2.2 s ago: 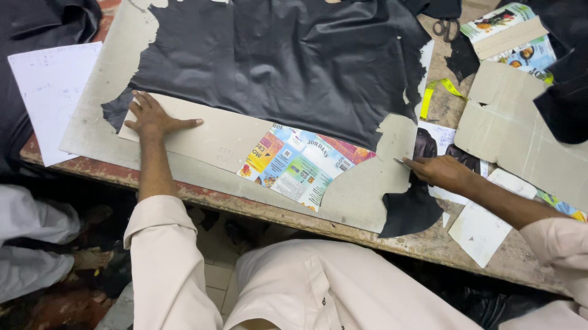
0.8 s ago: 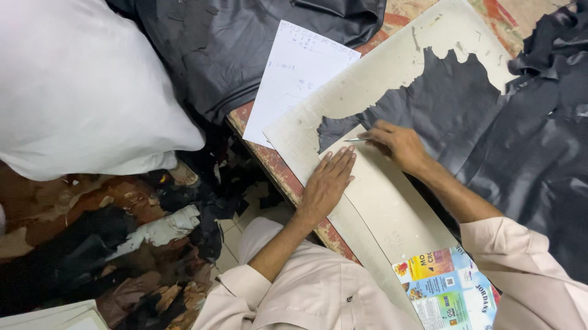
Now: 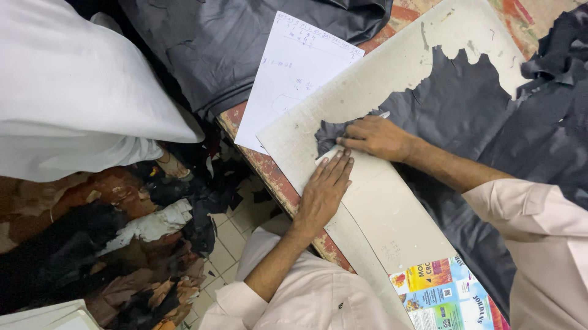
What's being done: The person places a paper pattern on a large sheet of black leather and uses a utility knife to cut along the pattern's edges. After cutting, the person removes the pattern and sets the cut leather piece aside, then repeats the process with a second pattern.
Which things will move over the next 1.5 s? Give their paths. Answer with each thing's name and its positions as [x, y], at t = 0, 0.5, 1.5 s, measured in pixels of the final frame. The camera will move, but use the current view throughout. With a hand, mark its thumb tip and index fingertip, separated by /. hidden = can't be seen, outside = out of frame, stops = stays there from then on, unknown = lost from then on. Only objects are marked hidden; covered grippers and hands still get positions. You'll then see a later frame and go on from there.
teal utility knife: [375, 120] [444, 91] outside
long cardboard pattern with colorful printed end: [404, 234] [404, 234] [382, 242]
large black leather sheet: [501, 151] [508, 174] [532, 248]
left hand: [351, 183]/[350, 160] [349, 186]/[349, 162] [332, 191]/[335, 165]
right hand: [355, 145]/[341, 140] [407, 112]/[398, 104] outside

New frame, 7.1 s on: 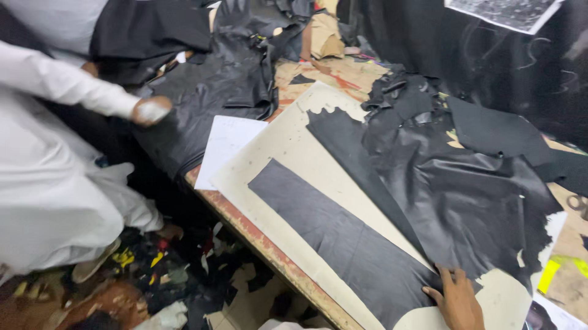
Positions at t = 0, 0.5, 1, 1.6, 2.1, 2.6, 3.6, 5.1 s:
large black leather sheet: [446, 192] [446, 192] [446, 192] [386, 187] [364, 181] [347, 220] [358, 237] [328, 211]
long black leather panel: [345, 243] [317, 240] [348, 218] [482, 223] stops
left hand: [65, 213]/[54, 197] [243, 183]/[235, 163] [267, 138]/[267, 136] [329, 198]/[347, 185] [267, 137]/[273, 135] [222, 161]/[232, 160] [238, 169]/[228, 162] [242, 154]/[239, 153]
right hand: [426, 288]/[440, 264] [396, 285]/[406, 279] [458, 267]/[463, 256] [418, 257]/[439, 271] [419, 264]/[432, 260] outside/[408, 323] [277, 211]/[302, 194] [387, 295]/[422, 296]

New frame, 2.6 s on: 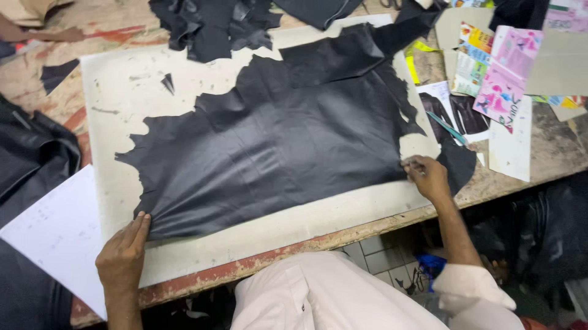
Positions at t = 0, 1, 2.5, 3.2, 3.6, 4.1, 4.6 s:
large black leather sheet: [280, 147] [309, 149] [282, 155] [295, 147] [327, 132] stops
long black leather panel: [358, 48] [358, 48] [358, 48] [358, 48] [358, 48] [372, 44] [417, 103]
left hand: [136, 230]/[145, 216] [163, 215]/[143, 222] [143, 198]/[139, 201] [231, 181]/[203, 168] [450, 187]/[427, 153] [432, 137]/[428, 126] [412, 85]/[394, 78]
right hand: [406, 170]/[404, 162] [249, 202]/[252, 165] [380, 161]/[396, 138] [321, 217]/[303, 188] [438, 85]/[432, 67] [451, 8]/outside [514, 169]/[503, 166]

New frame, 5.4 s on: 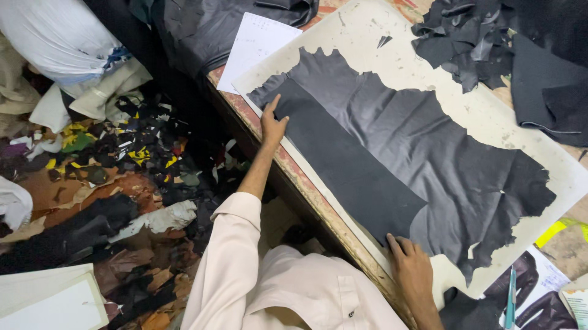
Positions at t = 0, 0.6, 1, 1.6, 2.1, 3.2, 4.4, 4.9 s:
long black leather panel: [347, 165] [334, 162] [335, 166] [321, 161] stops
rounded black leather offcut: [470, 312] [470, 312] [470, 312] [470, 312] outside outside stops
left hand: [291, 113]/[280, 85] [258, 103]/[253, 89] [304, 137]/[288, 109] [281, 114]/[273, 89] [267, 115]/[261, 91] [280, 126]/[267, 96] [295, 257]/[310, 267] outside
right hand: [391, 255]/[390, 235] [372, 246]/[383, 228] [366, 250]/[382, 233] [359, 249]/[379, 232] [431, 304]/[437, 294] [376, 281]/[385, 265] [374, 247]/[374, 234] [388, 268]/[387, 254]

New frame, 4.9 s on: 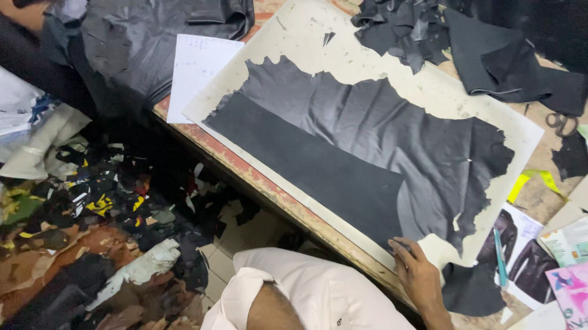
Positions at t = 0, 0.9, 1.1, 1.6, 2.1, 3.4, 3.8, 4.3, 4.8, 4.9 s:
teal utility knife: [501, 258] [515, 258] [520, 255] [402, 248] [397, 245] [435, 220] [412, 204] [400, 209] [418, 277] [424, 292]
left hand: outside [369, 224]/[371, 213] [362, 220]/[365, 208] [372, 226]/[366, 208] [373, 226]/[369, 209] [392, 221]/[402, 193] [387, 225]/[404, 185] stops
right hand: [395, 256]/[391, 243] [513, 270]/[520, 260] [514, 261]/[520, 257] [413, 256]/[395, 241] [407, 256]/[392, 242] [433, 228]/[436, 209] [408, 208]/[416, 190] [396, 209]/[404, 190] [415, 281]/[412, 254] [426, 308]/[421, 277]

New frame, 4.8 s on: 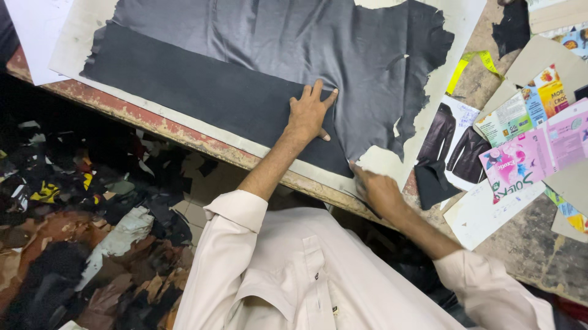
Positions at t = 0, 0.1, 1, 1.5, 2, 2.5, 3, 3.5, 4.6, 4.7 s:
teal utility knife: [359, 182] [367, 193] [360, 151] [351, 162] [351, 165] [364, 159] [321, 134] [308, 129] stops
long black leather panel: [216, 93] [216, 93] [216, 93] [245, 88] [239, 86] [244, 86] [249, 92] [243, 90] [236, 93] [236, 93]
left hand: [326, 141]/[337, 91] [327, 140]/[338, 90] [336, 132]/[334, 98] [256, 104]/[241, 90] [248, 102]/[226, 82] [247, 102]/[227, 83] [248, 99]/[226, 79] [203, 69]/[173, 42] [180, 50]/[142, 21] [175, 46]/[133, 20]
right hand: [359, 185]/[354, 162] [372, 205]/[365, 180] [364, 162]/[360, 143] [350, 170]/[345, 155] [350, 169]/[344, 157] [363, 166]/[357, 153] [325, 145]/[314, 128] [313, 142]/[297, 122] [312, 139]/[295, 118] [311, 139]/[294, 117]

